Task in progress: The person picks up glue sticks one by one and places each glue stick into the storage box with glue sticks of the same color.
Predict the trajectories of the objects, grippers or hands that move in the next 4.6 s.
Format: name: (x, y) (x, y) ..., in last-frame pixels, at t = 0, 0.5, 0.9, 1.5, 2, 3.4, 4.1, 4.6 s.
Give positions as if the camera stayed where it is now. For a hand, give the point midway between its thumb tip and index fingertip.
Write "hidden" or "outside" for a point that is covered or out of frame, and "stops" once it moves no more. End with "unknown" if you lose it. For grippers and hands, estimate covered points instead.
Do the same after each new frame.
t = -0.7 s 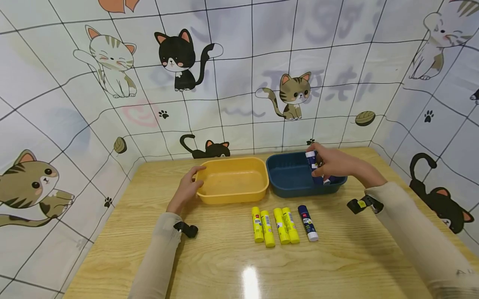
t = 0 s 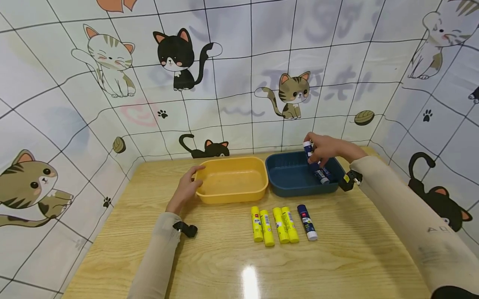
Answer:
dark blue glue stick: (311, 155) (310, 160) (310, 166) (310, 169) (310, 171) stops
right hand: (309, 152) (307, 154) (307, 161) (307, 164) (309, 166) (315, 163) (309, 169) (306, 185)

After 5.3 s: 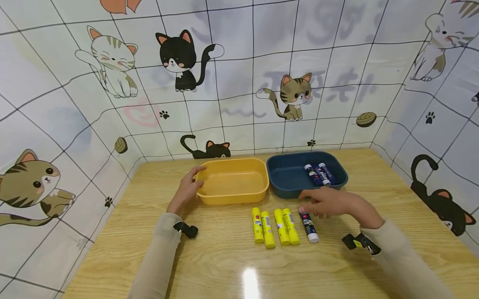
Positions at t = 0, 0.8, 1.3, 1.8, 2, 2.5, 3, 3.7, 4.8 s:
dark blue glue stick: (308, 224) (308, 224) (308, 224) (309, 223) (310, 223) (310, 221) (309, 219) (307, 216) (304, 205)
right hand: (302, 208) (302, 217) (303, 221) (305, 220) (306, 221) (306, 219) (304, 217) (301, 214) (299, 202)

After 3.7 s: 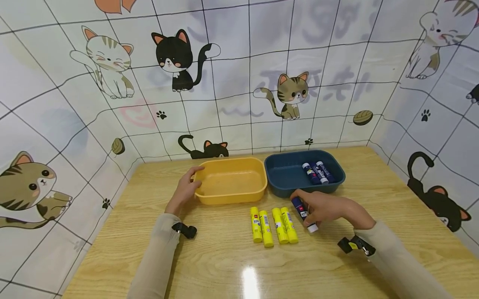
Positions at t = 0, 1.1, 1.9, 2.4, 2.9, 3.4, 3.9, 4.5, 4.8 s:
dark blue glue stick: (305, 214) (302, 204) (299, 183) (298, 172) (295, 163) (300, 160) (300, 164) (303, 170) (302, 171)
right hand: (299, 212) (297, 201) (295, 180) (293, 168) (291, 159) (297, 156) (297, 158) (302, 164) (302, 165)

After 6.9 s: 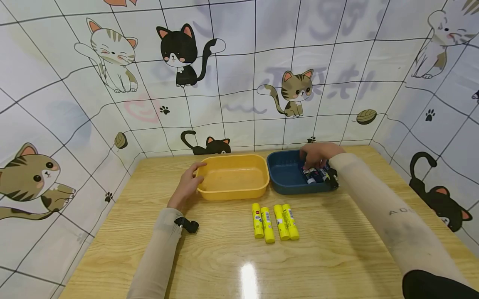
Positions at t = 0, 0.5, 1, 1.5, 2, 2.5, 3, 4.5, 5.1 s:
right hand: (305, 162) (298, 156) (288, 165) (285, 194) (285, 210) (285, 217) stops

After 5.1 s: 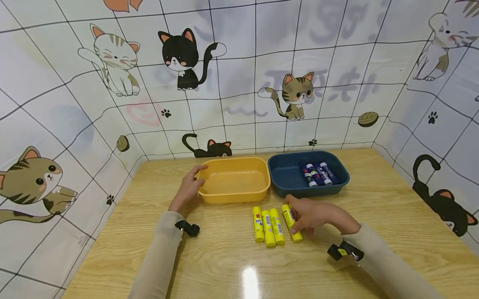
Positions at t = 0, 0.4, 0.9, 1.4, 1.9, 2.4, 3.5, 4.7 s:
yellow glue stick: (292, 223) (292, 222) (292, 220) (291, 215) (289, 206) (279, 190) (254, 166) (248, 169)
right hand: (289, 221) (290, 218) (290, 214) (289, 209) (286, 200) (277, 184) (253, 162) (246, 164)

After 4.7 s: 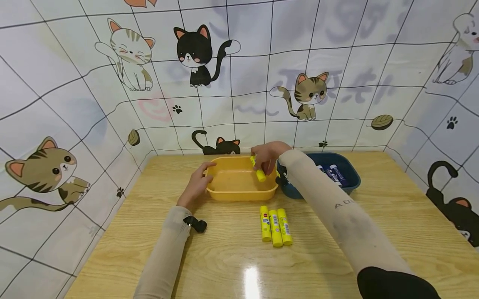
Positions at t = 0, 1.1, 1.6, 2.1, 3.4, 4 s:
yellow glue stick: (258, 169) (266, 182) stops
right hand: (255, 163) (267, 179) (264, 175) (258, 162) (278, 205) (280, 214)

